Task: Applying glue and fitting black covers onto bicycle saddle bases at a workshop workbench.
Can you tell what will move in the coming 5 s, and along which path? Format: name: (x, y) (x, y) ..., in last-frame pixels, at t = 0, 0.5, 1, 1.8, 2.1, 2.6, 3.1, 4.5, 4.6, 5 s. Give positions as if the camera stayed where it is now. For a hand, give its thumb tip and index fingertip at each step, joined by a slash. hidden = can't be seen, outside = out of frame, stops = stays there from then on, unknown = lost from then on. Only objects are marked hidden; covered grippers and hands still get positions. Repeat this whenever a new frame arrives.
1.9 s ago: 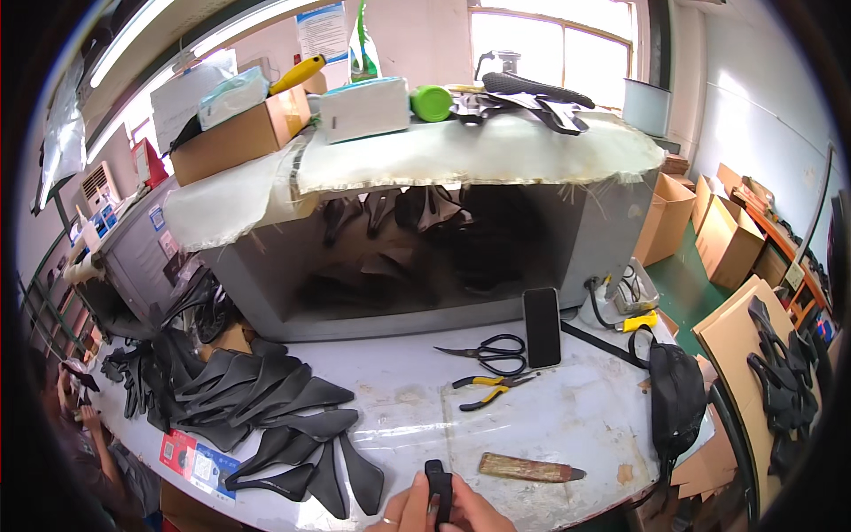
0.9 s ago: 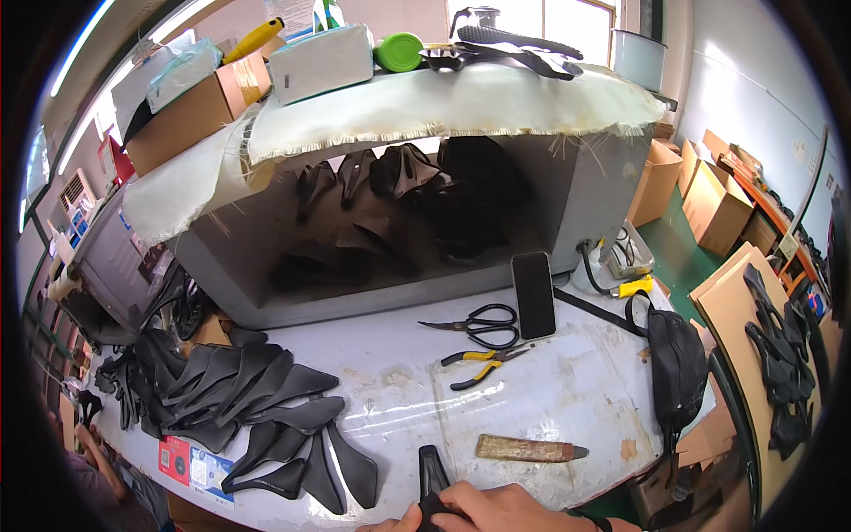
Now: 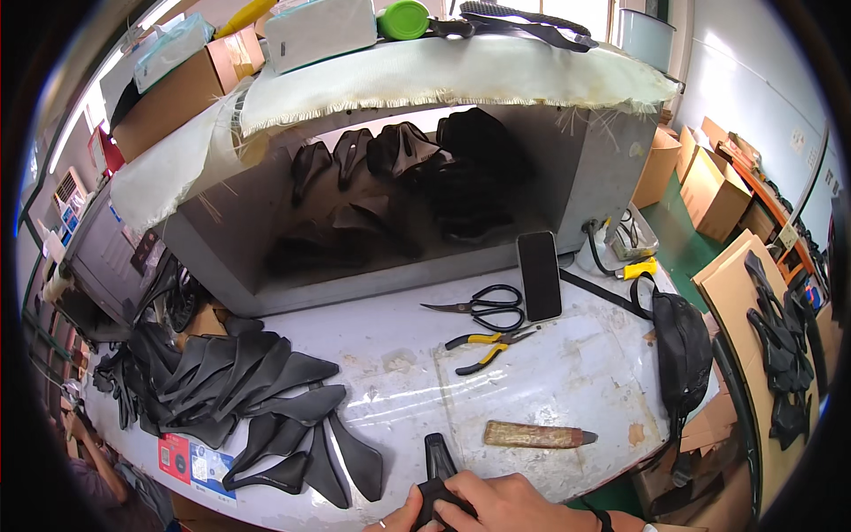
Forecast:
black bicycle saddle with center cutout: (437, 500) (444, 495) (445, 493) (449, 495) (455, 502) (462, 505) (462, 506) (452, 502) (459, 498) (449, 498)
left hand: (436, 523)/(422, 488) (433, 510)/(425, 477) (426, 486)/(423, 460) (451, 488)/(431, 449) (444, 488)/(434, 446) (448, 477)/(436, 436) (448, 476)/(435, 436) outside/(469, 521) outside/(467, 519) outside
right hand: (445, 506)/(458, 493) (476, 505)/(465, 472) (471, 481)/(460, 457) (465, 504)/(461, 469) (480, 531)/(468, 487) outside outside outside/(484, 511) outside/(484, 510) outside/(480, 509)

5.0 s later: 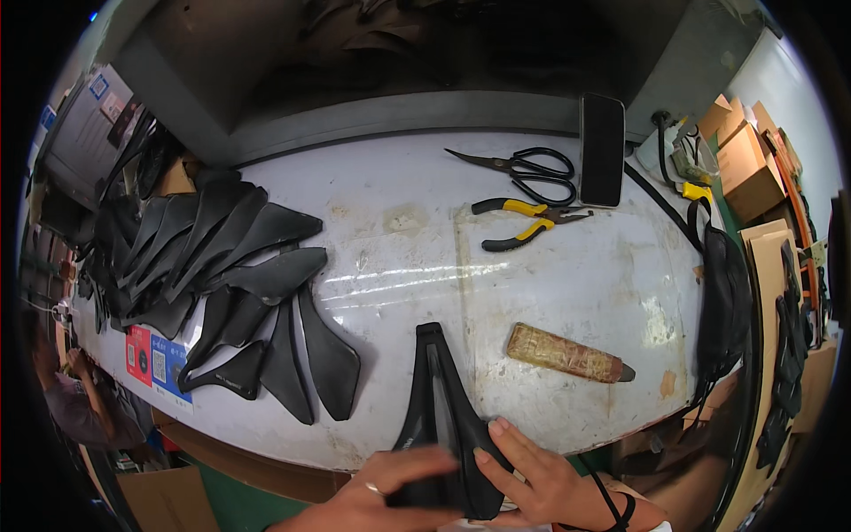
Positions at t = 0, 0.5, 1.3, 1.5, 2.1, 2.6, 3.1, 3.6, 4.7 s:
black bicycle saddle with center cutout: (447, 428) (444, 429) (432, 481) (430, 488) (468, 508) (474, 509) (500, 453) (447, 491) (463, 490)
left hand: outside/(454, 517) (440, 525)/(425, 454) (400, 468)/(416, 455) (409, 488)/(427, 480) (454, 528)/(469, 530) (458, 530)/(461, 527) (391, 503)/(438, 465) (426, 473)/(429, 436) (481, 477)/(483, 430)
right hand: (481, 512)/(486, 451) (480, 509)/(486, 450) outside/(477, 507) outside/(480, 512) (494, 486)/(467, 487) (481, 527)/(474, 523) (531, 488)/(511, 473) (476, 461)/(476, 424) (562, 373)/(578, 340)

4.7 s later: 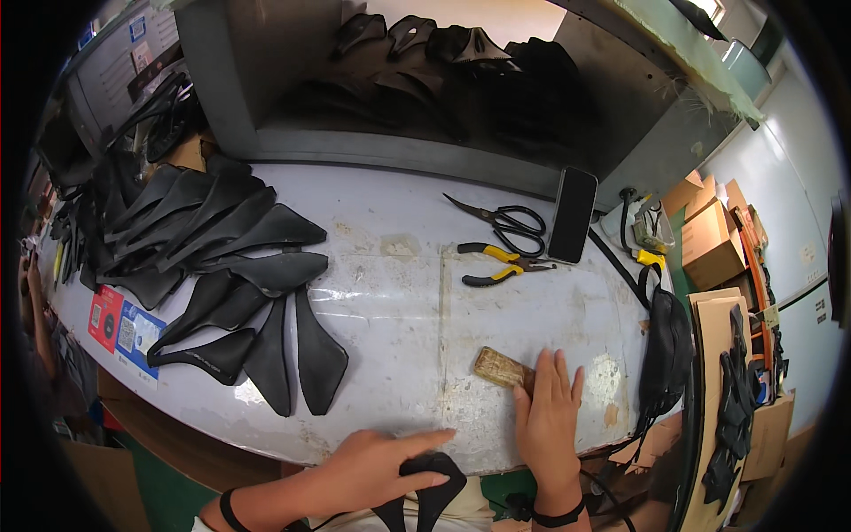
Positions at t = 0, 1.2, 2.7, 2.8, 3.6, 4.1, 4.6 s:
black bicycle saddle with center cutout: (428, 489) (438, 491) (447, 475) (448, 475) (432, 484) (409, 460) (457, 468)
tape-wrapped flat scraper tool: (512, 374) (530, 423) hidden hidden hidden (561, 500) (463, 511)
left hand: (445, 477)/(447, 437) (449, 477)/(457, 463) (442, 472)/(451, 458) (442, 472)/(450, 458) (436, 474)/(437, 463) (366, 470)/(361, 446) (438, 493)/(443, 475)
right hand: (517, 395)/(533, 367) (473, 511)/(477, 496) outside outside (496, 529)/(481, 524) (500, 478)/(514, 460) outside

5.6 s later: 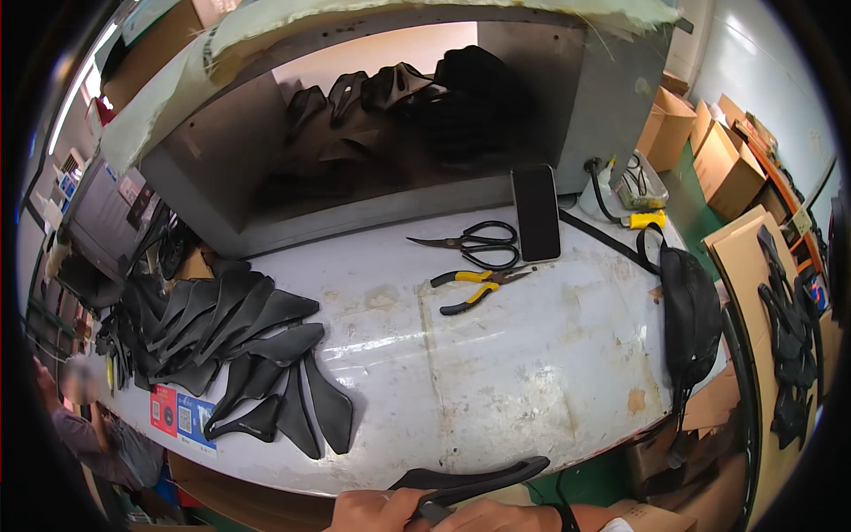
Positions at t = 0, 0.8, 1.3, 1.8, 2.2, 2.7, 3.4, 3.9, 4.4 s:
black bicycle saddle with center cutout: (463, 484) (421, 480) (421, 479) (424, 477) (429, 473) (420, 472) (426, 471) (394, 493) (376, 499)
tape-wrapped flat scraper tool: (436, 513) (409, 524) (396, 514) (403, 509) (410, 506) (451, 490) (501, 474) (515, 519) (511, 524)
left hand: (435, 517)/(433, 490) (397, 522)/(410, 489) (393, 524)/(414, 485) (393, 517)/(414, 481) (391, 513)/(411, 479) (391, 486)/(398, 464) (488, 469)/(441, 479) (453, 505)/(407, 496) (372, 515)/(332, 496)
right hand: outside outside outside outside outside outside (503, 531)/(502, 523) (477, 505)/(474, 469) (442, 520)/(439, 496)

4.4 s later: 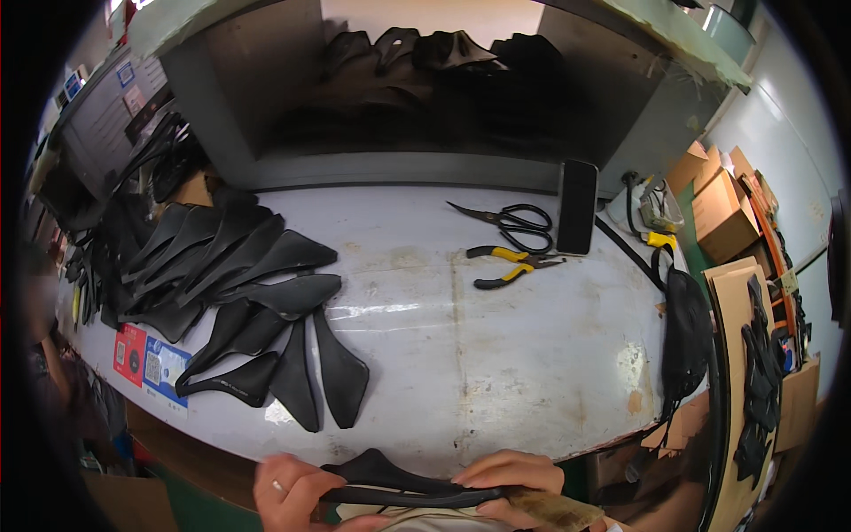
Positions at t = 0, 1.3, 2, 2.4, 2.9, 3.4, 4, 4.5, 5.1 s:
black bicycle saddle with center cutout: (399, 487) (421, 464) (469, 480) (470, 478) (466, 481) (462, 484) (477, 484) (482, 485) (478, 490)
tape-wrapped flat scraper tool: (548, 509) (506, 507) (465, 482) (463, 487) (462, 493) (460, 499) (490, 495) (481, 473) (489, 487)
left hand: (390, 505)/(346, 483) (395, 466)/(383, 441) (452, 487)/(455, 465) (452, 489)/(461, 463) (447, 485)/(452, 466) (439, 478)/(443, 467) (470, 492)/(469, 466) (465, 500)/(447, 489) (458, 507)/(446, 504)
right hand: (473, 508)/(471, 483) (496, 517)/(503, 504) outside outside/(475, 530) outside outside outside outside/(491, 528) outside

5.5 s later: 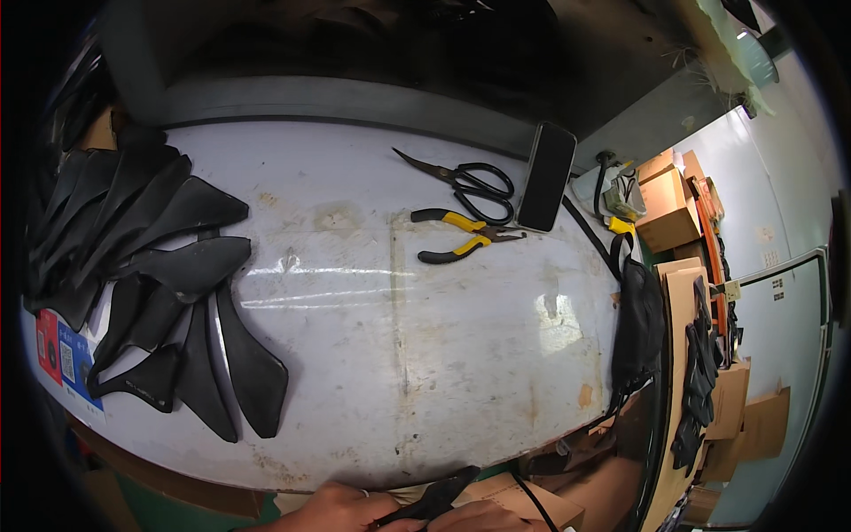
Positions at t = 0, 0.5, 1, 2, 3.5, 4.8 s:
black bicycle saddle with center cutout: (433, 500) (431, 505) (436, 507) (439, 501) (434, 501) (447, 488)
left hand: (416, 524)/(394, 521) (418, 529)/(392, 522) (416, 529)/(397, 522) (421, 528)/(412, 515) outside/(443, 504) (441, 518)/(439, 500)

